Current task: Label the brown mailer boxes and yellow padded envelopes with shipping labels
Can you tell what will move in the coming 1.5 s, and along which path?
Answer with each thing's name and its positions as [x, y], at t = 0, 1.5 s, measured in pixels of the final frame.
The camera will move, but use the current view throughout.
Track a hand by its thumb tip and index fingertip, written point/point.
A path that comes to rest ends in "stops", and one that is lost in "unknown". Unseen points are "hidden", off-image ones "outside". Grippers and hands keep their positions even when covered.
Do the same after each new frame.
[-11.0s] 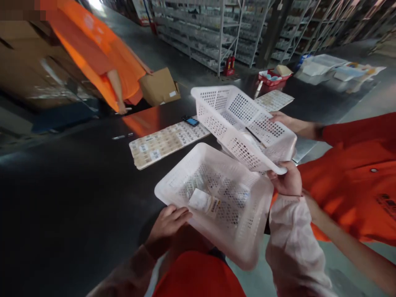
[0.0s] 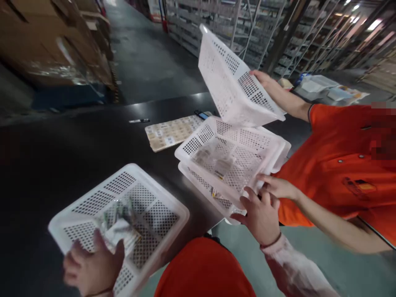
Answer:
white perforated basket with clear packets: [228, 159] [218, 150]
right hand: [234, 205]/[242, 201] [233, 204]/[229, 197]

